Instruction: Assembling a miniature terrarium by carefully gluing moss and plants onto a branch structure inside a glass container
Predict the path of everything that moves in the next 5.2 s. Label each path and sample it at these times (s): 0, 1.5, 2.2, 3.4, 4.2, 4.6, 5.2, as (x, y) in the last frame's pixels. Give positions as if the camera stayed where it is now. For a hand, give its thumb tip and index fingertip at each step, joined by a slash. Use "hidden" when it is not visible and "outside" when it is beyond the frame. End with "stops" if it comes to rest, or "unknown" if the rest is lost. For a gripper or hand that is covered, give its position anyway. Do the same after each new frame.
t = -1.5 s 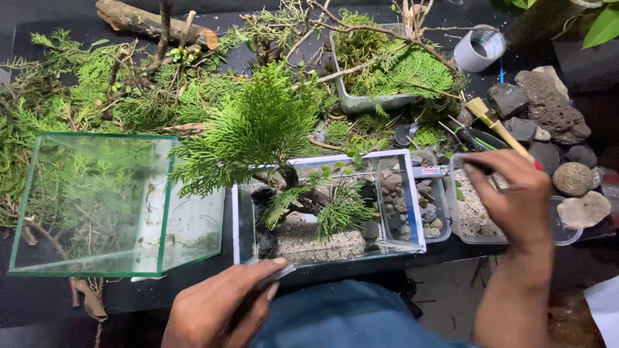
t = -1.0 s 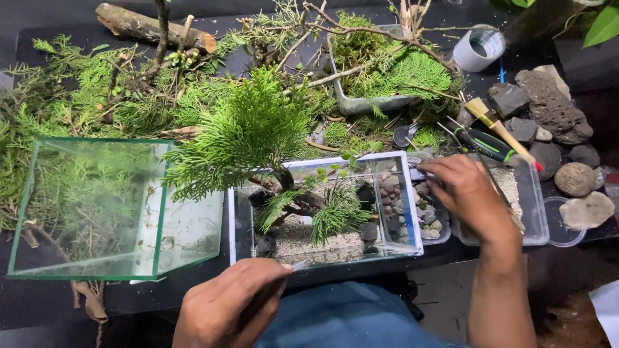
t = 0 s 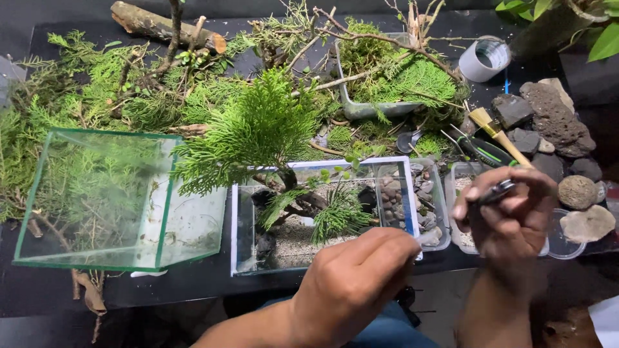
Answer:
translucent glue stick: (417, 255) (444, 195) (446, 191) (448, 195) (446, 190) (447, 193) (449, 196)
small lighter: (495, 191) (452, 189) (443, 188) stops
left hand: (408, 259)/(415, 248) (420, 223)/(427, 214) (423, 218)/(433, 206) (434, 215)/(430, 205) (430, 215)/(433, 201) (433, 214)/(433, 201) (434, 211)/(431, 204)
right hand: (488, 208)/(518, 179) (468, 182)/(438, 204) (458, 181)/(429, 208) (459, 186)/(425, 210) (456, 181)/(424, 208) (455, 180)/(424, 207) (460, 187)/(424, 208)

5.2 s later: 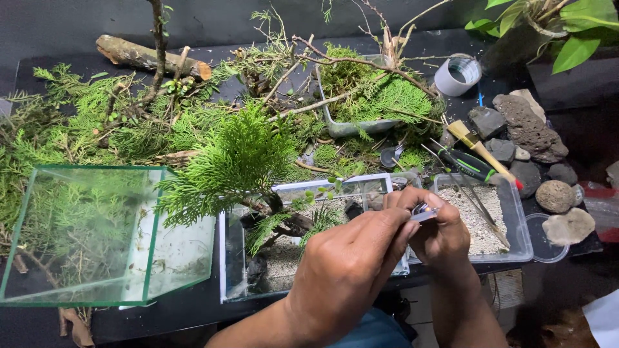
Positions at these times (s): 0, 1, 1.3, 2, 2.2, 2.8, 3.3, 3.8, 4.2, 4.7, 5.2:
translucent glue stick: (423, 216) (418, 212) (417, 210) (417, 210) (416, 208) (377, 212) (273, 218) (108, 241) (111, 247) (113, 242) (113, 254)
small lighter: (420, 207) (418, 205) (418, 204) (417, 203) (419, 201) (471, 167) (463, 188) (460, 192) (458, 196) (455, 200) hidden
small green sprig: (325, 156) (325, 156) (325, 156) (325, 156) (325, 156) (325, 156) (325, 156) (325, 156) (325, 156) (323, 157) (351, 144)
left hand: (410, 231)/(407, 223) (407, 230)/(404, 220) (406, 227)/(404, 217) (406, 228)/(403, 223) (406, 230)/(405, 219) (361, 241)/(359, 223) (259, 257)/(249, 224) (93, 249)/(85, 256) (100, 259)/(86, 264) (101, 254)/(88, 257) (100, 265)/(96, 266)
right hand: (436, 203)/(406, 224) (434, 204)/(404, 224) (436, 203)/(405, 224) (437, 203)/(405, 222) (434, 200)/(402, 217) (462, 176)/(474, 162) (458, 196)/(458, 180) (448, 187)/(446, 178) (372, 173)/(343, 162) (351, 162)/(310, 144) (351, 151)/(344, 140)

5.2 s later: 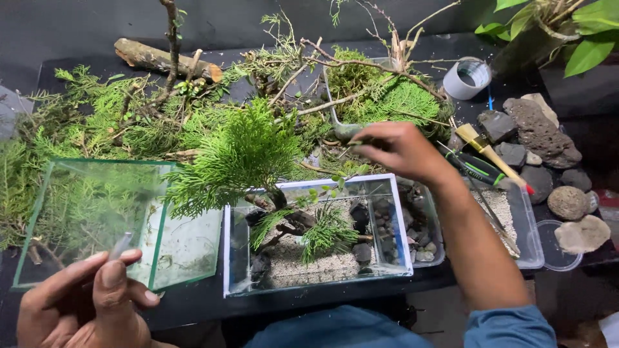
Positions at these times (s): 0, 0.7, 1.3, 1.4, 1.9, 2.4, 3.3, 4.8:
translucent glue stick: (121, 246) (258, 230) (317, 216) (319, 217) (323, 211) (329, 212) (334, 211) (342, 212)
small green sprig: (356, 144) (421, 135) (398, 162) (396, 172) (379, 190) (349, 196) (336, 196) (338, 222)
left hand: (108, 255)/(104, 256) (247, 253)/(233, 238) (301, 238)/(297, 228) (304, 240)/(298, 231) (309, 238)/(300, 226) (315, 237)/(311, 227) (321, 239)/(317, 223) (327, 237)/(323, 226)
right hand: (356, 152)/(349, 141) (407, 142)/(436, 116) (415, 163)/(408, 147) (415, 176)/(406, 162) (400, 192)/(415, 177) (389, 197)/(387, 187) (371, 200)/(375, 199) (375, 220)/(368, 208)

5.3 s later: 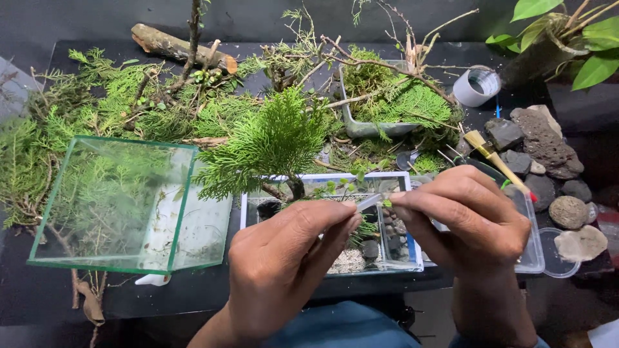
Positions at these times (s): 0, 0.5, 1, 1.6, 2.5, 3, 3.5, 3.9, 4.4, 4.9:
translucent glue stick: (368, 202) (366, 205) (371, 207) (375, 208) (385, 212) (376, 209) (374, 205) (376, 212) stops
small green sprig: (387, 204) (398, 199) (387, 201) (381, 216) (379, 228) (373, 227) (376, 226) (380, 229) (397, 211) (406, 193)
left hand: (353, 226)/(350, 215) (349, 227)/(349, 219) (354, 231)/(351, 220) (356, 233)/(354, 222) (365, 237)/(360, 220) (357, 233)/(355, 219) (355, 231)/(352, 219) (356, 237)/(354, 223) stops
right hand: (395, 201)/(398, 199) (411, 194)/(417, 192) (394, 199)/(399, 195) (385, 215)/(389, 191) (390, 218)/(385, 217) (386, 221)/(385, 211) (389, 227)/(391, 213) (386, 219)/(391, 210) (411, 194)/(407, 192) (418, 189)/(422, 178)

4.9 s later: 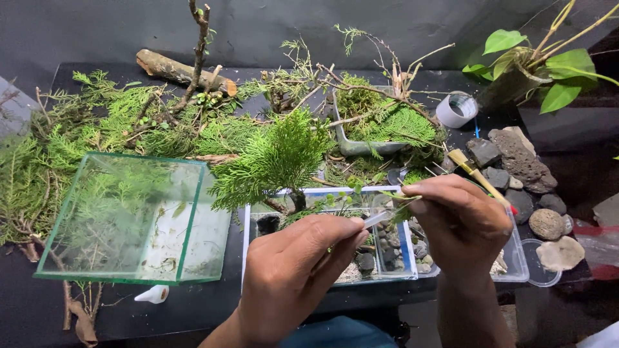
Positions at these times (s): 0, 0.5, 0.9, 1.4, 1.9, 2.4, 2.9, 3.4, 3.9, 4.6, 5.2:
translucent glue stick: (377, 218) (380, 216) (379, 211) (379, 211) (378, 212) (384, 215) (387, 220) (380, 217) (387, 222) stops
small green sprig: (400, 203) (386, 199) (393, 205) (385, 220) (397, 218) (394, 209) (377, 201) (395, 209) (391, 211) (398, 211) (390, 212)
left hand: (358, 243)/(358, 230) (362, 240)/(362, 227) (363, 235)/(363, 224) (364, 233)/(362, 222) (363, 234)/(363, 223) (369, 239)/(369, 226) (368, 243)/(370, 230) (362, 239)/(362, 226) (367, 247)/(369, 234) stops
right hand: (411, 199)/(414, 189) (398, 207)/(404, 202) (400, 212)/(406, 208) (398, 228)/(400, 218) (409, 223)/(420, 213) (397, 216)/(406, 211) (394, 208)/(395, 200) (403, 217)/(411, 209) (398, 222)/(395, 205) (409, 209)/(406, 206) (400, 212)/(412, 204)

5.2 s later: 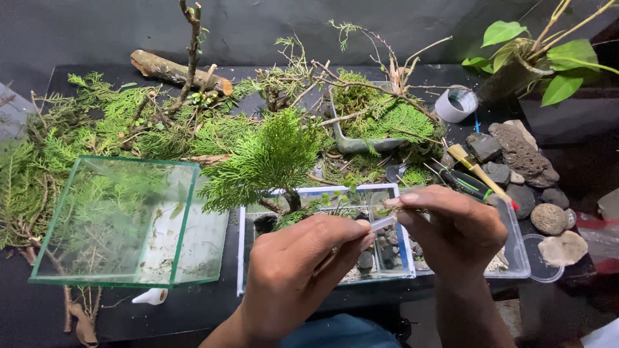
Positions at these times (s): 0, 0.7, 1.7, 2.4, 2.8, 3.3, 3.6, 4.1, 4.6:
translucent glue stick: (383, 223) (380, 219) (382, 215) (387, 214) (389, 216) (383, 212) stops
small green sprig: (386, 211) (394, 217) (432, 223) (407, 221) (402, 214) (424, 228) (464, 246) (398, 210) (386, 217)
left hand: (363, 246)/(364, 236) (362, 241)/(360, 231) (363, 234)/(365, 224) (368, 236)/(370, 225) (371, 238)/(372, 225) (367, 233)/(369, 222) stops
right hand: (396, 211)/(408, 203) (401, 220)/(406, 218) (448, 215)/(458, 212) (418, 221)/(421, 217) (408, 214)/(416, 209) (436, 226)/(440, 218) (481, 235)/(478, 235) (406, 213)/(411, 206) (394, 222)/(399, 215)

